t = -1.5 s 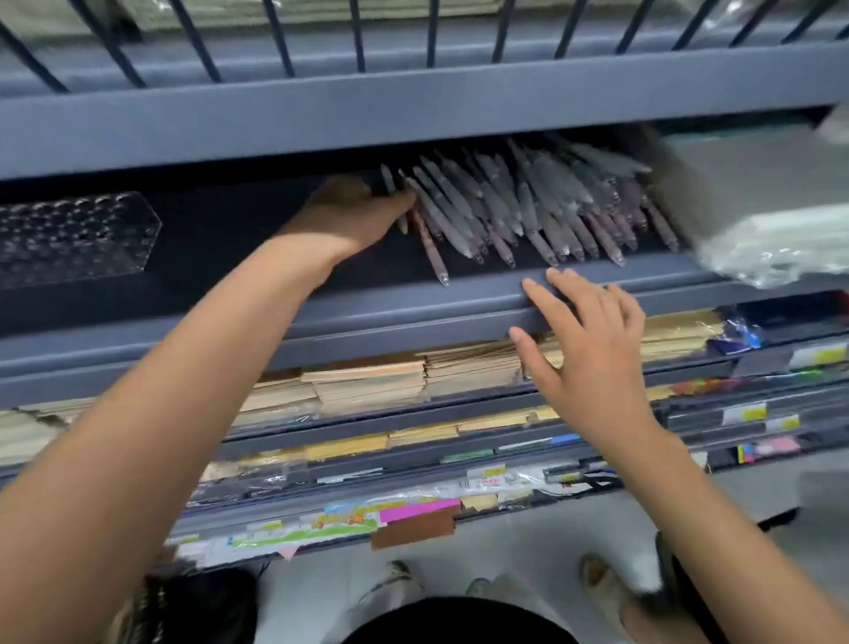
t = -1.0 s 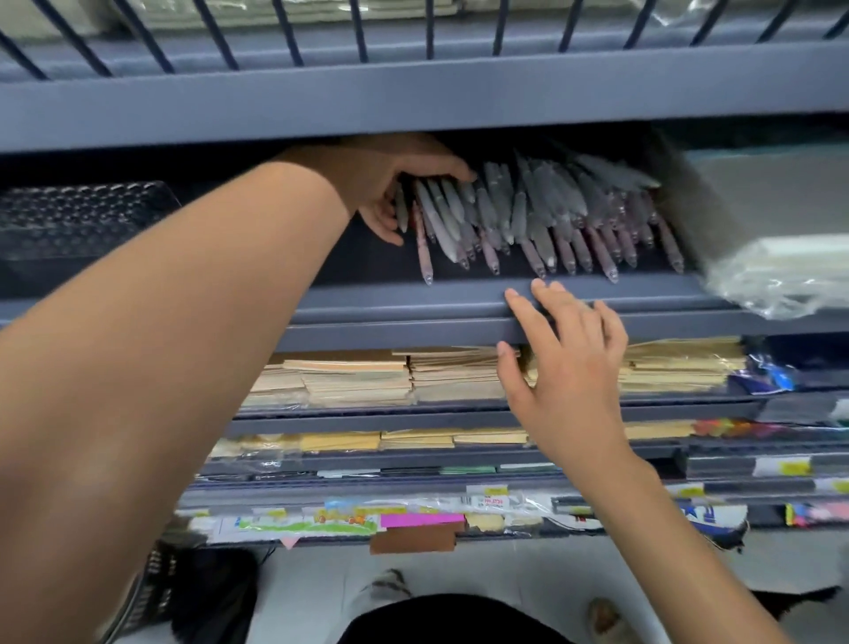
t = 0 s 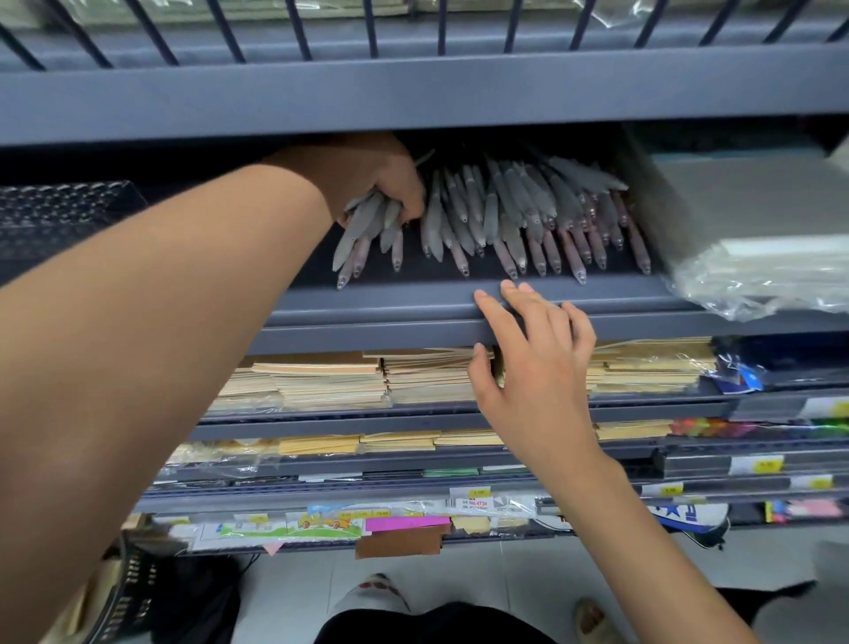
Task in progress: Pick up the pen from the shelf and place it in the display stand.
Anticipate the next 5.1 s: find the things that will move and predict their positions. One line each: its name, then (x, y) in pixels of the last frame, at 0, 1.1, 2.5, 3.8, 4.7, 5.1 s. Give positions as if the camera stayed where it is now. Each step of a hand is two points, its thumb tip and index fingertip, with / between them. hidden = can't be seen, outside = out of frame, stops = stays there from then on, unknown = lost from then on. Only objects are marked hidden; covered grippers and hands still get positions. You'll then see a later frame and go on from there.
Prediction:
bunch of gray and pink pens: (369, 228) (333, 231) outside outside outside outside
gray pen: hidden hidden (155, 336) outside outside outside
left hand: (397, 226)/(391, 231) (360, 221)/(349, 220) outside outside outside outside
right hand: (484, 345)/(486, 295) (408, 235)/(438, 229) (162, 390)/(147, 381) outside outside outside

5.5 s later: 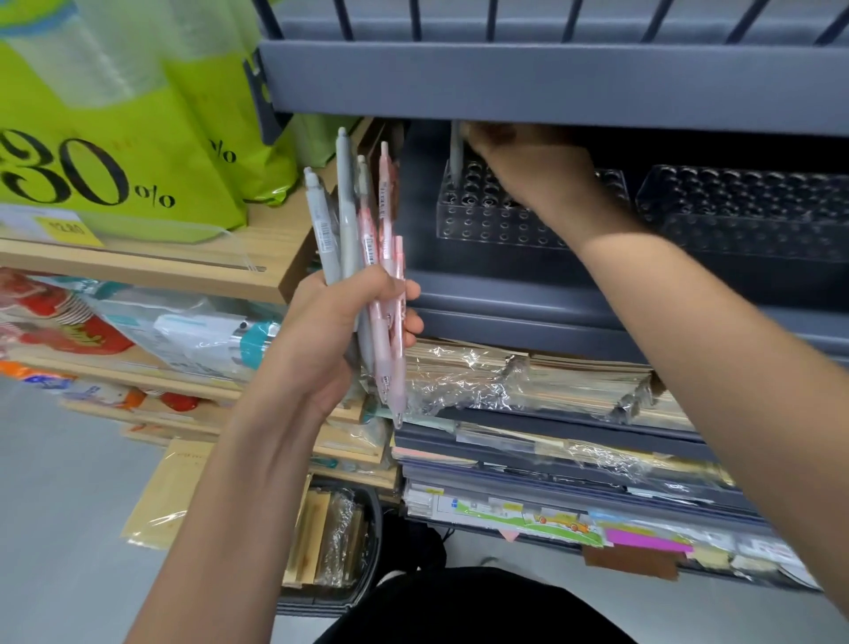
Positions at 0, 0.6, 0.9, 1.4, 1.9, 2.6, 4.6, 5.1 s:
bunch of gray and pink pens: (361, 272) (461, 271) (463, 266) (497, 279) (496, 297) (496, 308) (544, 280) (535, 284)
pink pen: hidden (511, 219) (611, 189) (721, 153) (671, 165) (681, 171) stops
left hand: (404, 289)/(418, 286) (507, 285)/(500, 280) (504, 275)/(496, 271) (528, 291)/(554, 289) (526, 314)/(539, 305) (526, 323)/(551, 320) (581, 298)/(593, 300) (561, 289)/(586, 294)
right hand: (468, 119)/(478, 155) (506, 203)/(505, 216) (650, 164)/(649, 162) (781, 136)/(754, 137) (674, 137)/(656, 156) (687, 155)/(674, 164) outside/(841, 138) unknown

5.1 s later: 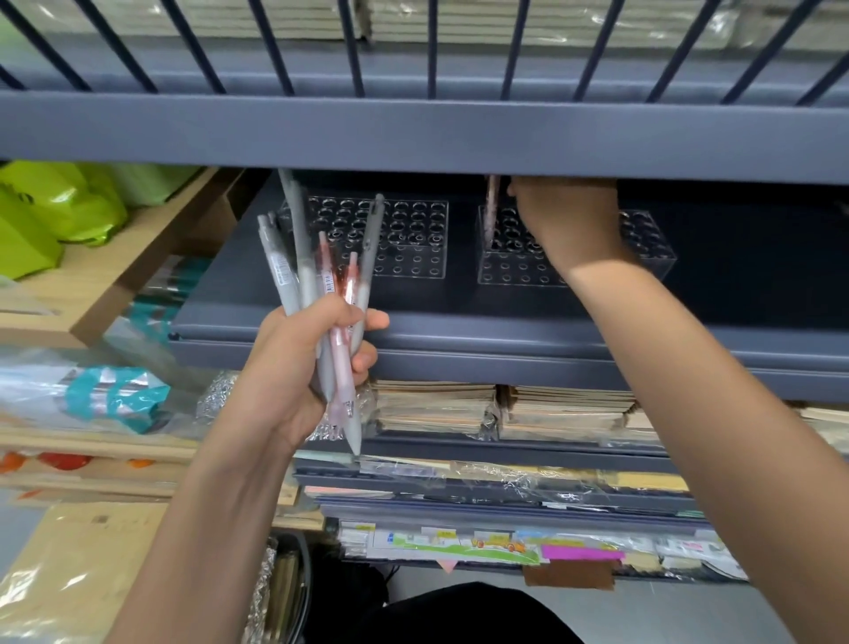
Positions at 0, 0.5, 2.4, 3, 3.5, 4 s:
bunch of gray and pink pens: (328, 312) (311, 328) (135, 346) (251, 316) (274, 305) (278, 293)
gray pen: (369, 259) (364, 271) hidden (289, 203) stops
pink pen: hidden hidden (179, 331) (320, 316) (518, 204) (501, 211)
left hand: (360, 315)/(378, 318) (347, 332)/(348, 319) (180, 344)/(171, 334) (288, 301)/(283, 306) (295, 280)/(295, 295) (303, 278)/(299, 288)

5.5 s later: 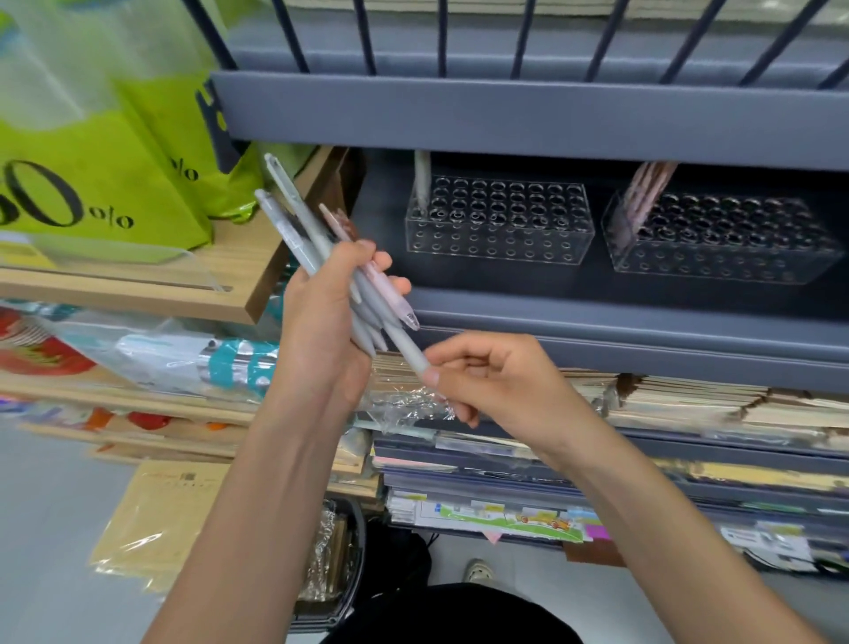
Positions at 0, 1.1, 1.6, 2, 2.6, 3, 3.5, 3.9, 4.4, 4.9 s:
bunch of gray and pink pens: (337, 266) (288, 313) (279, 326) (286, 326) (301, 326) (329, 320) (349, 320) (409, 311) (542, 296) (526, 283)
gray pen: (395, 335) (488, 180) (433, 171) (422, 178) (425, 187) stops
pink pen: (371, 270) (324, 339) (314, 356) (321, 358) (332, 354) (359, 351) (384, 348) (449, 347) (662, 257) (710, 207)
left hand: (368, 244)/(366, 250) (336, 312)/(330, 303) (325, 331)/(317, 326) (331, 324)/(332, 327) (343, 323)/(349, 321) (372, 324)/(375, 326) (391, 327)/(396, 317) (454, 321)/(469, 316) (588, 315)/(590, 317) (569, 288)/(542, 304)
right hand: (420, 379)/(416, 370) (469, 195)/(477, 195) (426, 167)/(441, 193) (412, 189)/(430, 190) (412, 171)/(438, 186) (412, 173)/(436, 186) (417, 168)/(442, 192) (466, 281)/(468, 287) (677, 243)/(686, 226) (769, 171)/(757, 185)

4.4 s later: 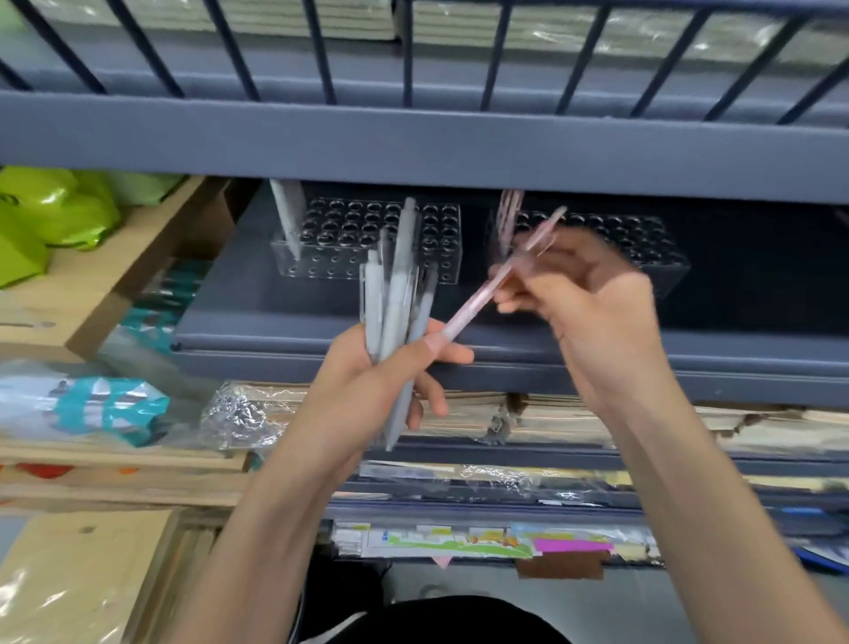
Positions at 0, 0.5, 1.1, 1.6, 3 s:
bunch of gray and pink pens: (395, 319) (375, 306) (310, 328) (250, 347) (79, 398)
pink pen: (501, 276) (544, 224) (507, 239) (510, 225) (510, 225)
gray pen: hidden hidden (344, 348) (306, 361) (273, 219)
gray pen: hidden hidden hidden (237, 306) (57, 368)
gray pen: hidden hidden hidden (202, 337) (25, 396)
left hand: (438, 336)/(448, 337) (417, 310)/(397, 327) (349, 330)/(351, 355) (296, 351)/(311, 385) (116, 388)/(152, 397)
right hand: (515, 262)/(520, 244) (592, 191)/(587, 204) (510, 185)/(523, 224) (397, 290)/(395, 309) (265, 144)/(286, 171)

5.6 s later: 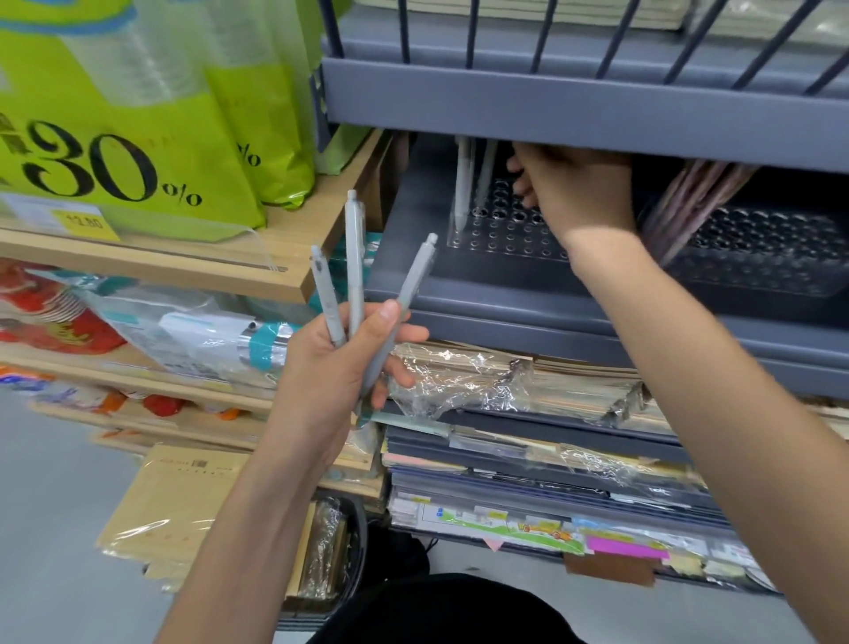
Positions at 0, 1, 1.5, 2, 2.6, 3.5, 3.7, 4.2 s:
gray pen: (402, 305) (529, 167) (506, 175) (484, 183) stops
gray pen: (354, 272) (367, 288) (363, 297) (377, 293) (492, 231) (483, 192) stops
gray pen: (329, 303) (349, 308) (337, 315) (344, 316) (392, 307) (401, 310) (406, 294) (483, 241)
left hand: (392, 301)/(405, 314) (377, 307)/(401, 322) (365, 321)/(396, 317) (370, 330)/(402, 311) (414, 313)/(431, 314) (393, 328)/(405, 311) (390, 318)/(395, 299) (422, 280)/(433, 269)
right hand: (519, 137)/(513, 163) (587, 146)/(574, 162) unknown

